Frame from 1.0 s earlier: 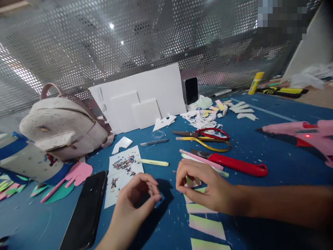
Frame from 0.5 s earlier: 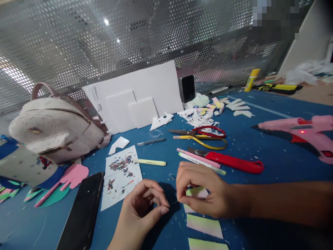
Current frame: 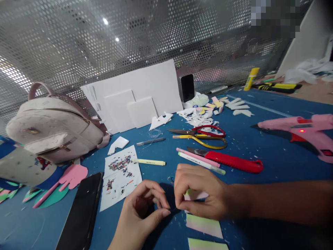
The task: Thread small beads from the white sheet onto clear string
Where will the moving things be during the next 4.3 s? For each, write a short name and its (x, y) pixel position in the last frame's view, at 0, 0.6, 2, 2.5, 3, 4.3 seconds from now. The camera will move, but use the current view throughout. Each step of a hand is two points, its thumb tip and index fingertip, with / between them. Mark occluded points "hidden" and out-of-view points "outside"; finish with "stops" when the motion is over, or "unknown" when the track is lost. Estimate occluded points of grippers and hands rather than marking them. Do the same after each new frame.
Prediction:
clear string: (174, 208) (173, 207) (172, 199) (171, 200) (162, 180) (164, 181)
left hand: (172, 207)/(164, 196) (170, 208)/(163, 193) (168, 203)/(161, 195) (165, 200)/(161, 196) (165, 201)/(162, 197) (160, 198)/(168, 204)
right hand: (179, 208)/(180, 209) (179, 207)/(179, 208) (178, 192)/(180, 198) (176, 196)/(178, 201) (172, 192)/(171, 191) (177, 165)/(174, 174)

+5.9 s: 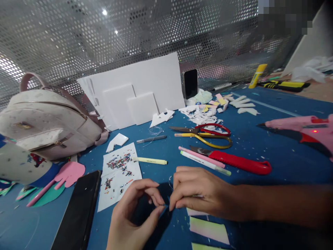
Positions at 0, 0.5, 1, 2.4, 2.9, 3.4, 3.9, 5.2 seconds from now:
left hand: (158, 201)/(158, 187) (162, 203)/(159, 189) (163, 204)/(160, 189) (167, 204)/(162, 189) (172, 208)/(167, 203) (177, 212)/(164, 202) (176, 212)/(165, 205) (169, 207)/(162, 202)
right hand: (174, 206)/(170, 212) (181, 206)/(184, 213) (182, 208)/(184, 214) (182, 209)/(183, 214) (177, 210)/(179, 214) (176, 213)/(175, 217) (177, 226)/(174, 217) (173, 197)/(173, 202)

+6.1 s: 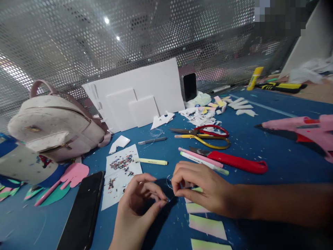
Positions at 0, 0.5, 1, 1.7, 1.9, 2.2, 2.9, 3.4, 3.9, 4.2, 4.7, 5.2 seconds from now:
clear string: (168, 183) (169, 182) (170, 182) (170, 182) (169, 183) (168, 183) (168, 183) (170, 189) (168, 194) (169, 184) (169, 188) (169, 189)
left hand: (166, 195)/(156, 181) (167, 196)/(152, 174) (168, 198)/(155, 177) (174, 203)/(163, 186) (173, 201)/(163, 191) (174, 204)/(167, 195) (168, 196)/(165, 198) (168, 217)/(172, 224) (158, 195)/(159, 198) (164, 203)/(166, 205) (173, 221)/(172, 219) (175, 225)/(181, 229)
right hand: (175, 190)/(177, 195) (177, 196)/(182, 200) (178, 195)/(181, 199) (176, 202)/(179, 208) (173, 207)/(174, 206) (174, 204)/(176, 210) (173, 210)/(172, 204) (174, 185)/(172, 189) (173, 204)/(169, 195) (173, 209)/(171, 205) (173, 188)/(174, 192) (176, 184)/(171, 187)

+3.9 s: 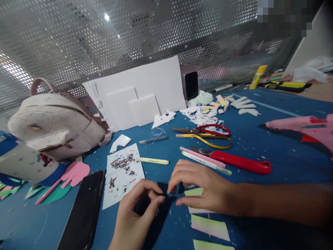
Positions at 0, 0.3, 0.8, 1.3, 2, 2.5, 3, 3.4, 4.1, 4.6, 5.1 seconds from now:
clear string: (170, 194) (170, 184) (171, 188) (171, 189) (168, 181) (168, 180) stops
left hand: (159, 195)/(161, 198) (166, 203)/(168, 205) (176, 222)/(175, 220) (177, 225)/(184, 230) (169, 211)/(173, 211) (130, 165)/(132, 162) (114, 165)/(116, 166) (114, 164)/(115, 165) (163, 202)/(170, 209) (163, 200)/(166, 200) (165, 203)/(166, 206)
right hand: (175, 204)/(171, 195) (175, 209)/(173, 205) (175, 188)/(176, 192) (177, 184)/(173, 187) (176, 213)/(176, 211) (174, 196)/(177, 202) (175, 197)/(178, 203) (175, 197)/(179, 202) (178, 195)/(178, 199) stops

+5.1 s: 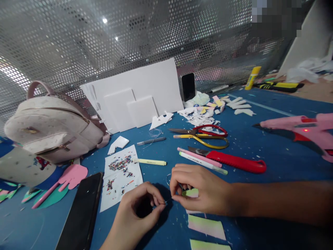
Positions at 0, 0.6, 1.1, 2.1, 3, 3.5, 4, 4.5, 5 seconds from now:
clear string: (168, 180) (167, 180) (167, 180) (169, 188) (166, 180) stops
left hand: (162, 203)/(163, 207) (163, 199)/(172, 206) (161, 201)/(164, 205) (169, 207)/(170, 216) (143, 190)/(148, 190) unknown
right hand: (175, 195)/(176, 198) (176, 198)/(177, 203) (176, 196)/(177, 201) (176, 189)/(173, 193) (172, 202)/(172, 204) stops

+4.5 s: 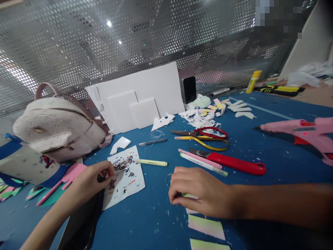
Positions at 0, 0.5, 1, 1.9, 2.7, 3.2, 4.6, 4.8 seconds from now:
clear string: (168, 180) (167, 180) (167, 180) (169, 181) (169, 182) (168, 183) (169, 191) (166, 183)
left hand: (111, 175)/(112, 178) (115, 175)/(117, 176) (114, 173)/(115, 175) (160, 204)/(161, 196) (163, 204)/(164, 196) (172, 208)/(167, 203) (183, 233)/(186, 240) (166, 210)/(169, 218)
right hand: (172, 200)/(174, 205) (172, 200)/(173, 205) (172, 200)/(174, 205) (174, 197)/(176, 202) (174, 200)/(176, 204) (172, 207)/(173, 209) (176, 192)/(172, 195) (174, 203)/(171, 209)

